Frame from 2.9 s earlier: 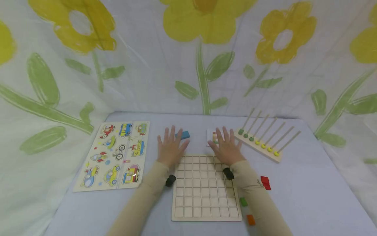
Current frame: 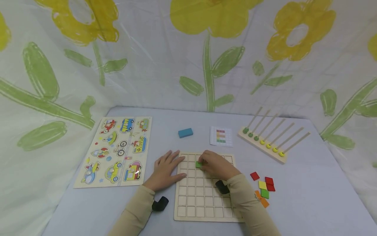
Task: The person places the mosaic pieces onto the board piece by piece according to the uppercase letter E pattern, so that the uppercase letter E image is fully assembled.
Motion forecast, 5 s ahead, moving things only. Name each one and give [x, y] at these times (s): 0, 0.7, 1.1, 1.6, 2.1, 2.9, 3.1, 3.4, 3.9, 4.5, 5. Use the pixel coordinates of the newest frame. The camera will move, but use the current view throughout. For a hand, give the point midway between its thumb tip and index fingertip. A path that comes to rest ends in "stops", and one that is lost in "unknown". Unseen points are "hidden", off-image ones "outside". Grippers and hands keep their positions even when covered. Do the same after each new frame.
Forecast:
red square mosaic tile: [269, 180] [269, 180] [269, 180] [269, 180] [269, 180] [268, 178] [268, 177] [268, 176] [266, 173] [223, 165] [209, 165]
right hand: [197, 166] [197, 166] [200, 165] [248, 171] [267, 182] [267, 180] [266, 179] [265, 179] [263, 174] [221, 168] [207, 167]

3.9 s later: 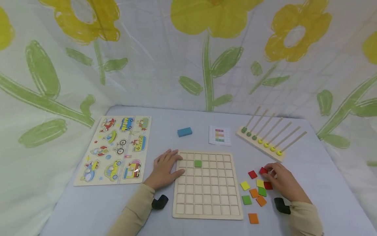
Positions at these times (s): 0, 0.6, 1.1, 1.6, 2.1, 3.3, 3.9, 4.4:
red square mosaic tile: [263, 172] [222, 163] [208, 163] stops
right hand: [261, 173] [219, 167] [205, 165] [203, 165] [203, 165] [263, 188] [266, 187] [266, 185]

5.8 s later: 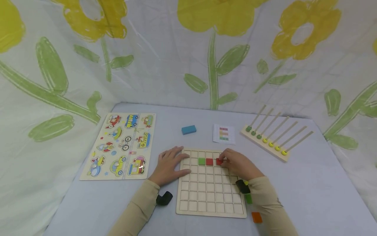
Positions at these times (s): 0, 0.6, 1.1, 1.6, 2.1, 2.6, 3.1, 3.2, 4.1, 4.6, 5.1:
yellow square mosaic tile: [264, 182] [264, 182] [264, 182] [264, 182] [264, 182] [264, 181] [264, 180] [263, 179] [263, 175] [264, 174] [240, 168]
right hand: [218, 164] [215, 164] [217, 162] [235, 171] [257, 182] [261, 184] [259, 182] [260, 181] [262, 177] [262, 177] [239, 171]

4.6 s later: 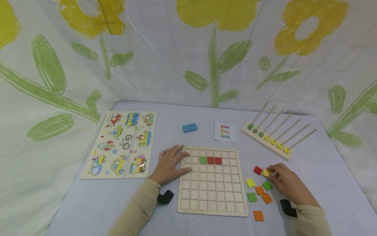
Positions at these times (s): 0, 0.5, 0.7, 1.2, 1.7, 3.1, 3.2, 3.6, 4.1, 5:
yellow square mosaic tile: [266, 172] [241, 167] [228, 164] [211, 165] [203, 168] stops
red square mosaic tile: [258, 170] [258, 170] [258, 170] [258, 170] [258, 170] [258, 170] [258, 170] [258, 170] [258, 169] [230, 170]
right hand: [264, 175] [241, 169] [228, 167] [210, 166] [202, 169] [220, 167] [227, 167] [253, 169] [254, 172] [228, 173]

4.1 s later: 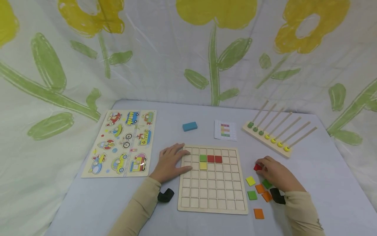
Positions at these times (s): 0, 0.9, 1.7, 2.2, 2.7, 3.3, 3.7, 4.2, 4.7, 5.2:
red square mosaic tile: [258, 167] [230, 168] [206, 173] stops
right hand: [254, 170] [228, 172] [204, 176] [201, 176] [201, 176] [218, 173] [256, 176] [263, 185] stops

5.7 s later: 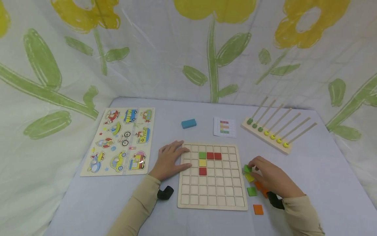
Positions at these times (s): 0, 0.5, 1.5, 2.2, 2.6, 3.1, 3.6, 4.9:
green square mosaic tile: [248, 169] [221, 171] [211, 171] stops
orange square mosaic tile: [265, 193] hidden hidden hidden hidden hidden [267, 190] [213, 179]
right hand: [247, 173] [220, 174] [210, 174] [221, 173] [250, 183] [256, 188] [261, 191] [209, 182]

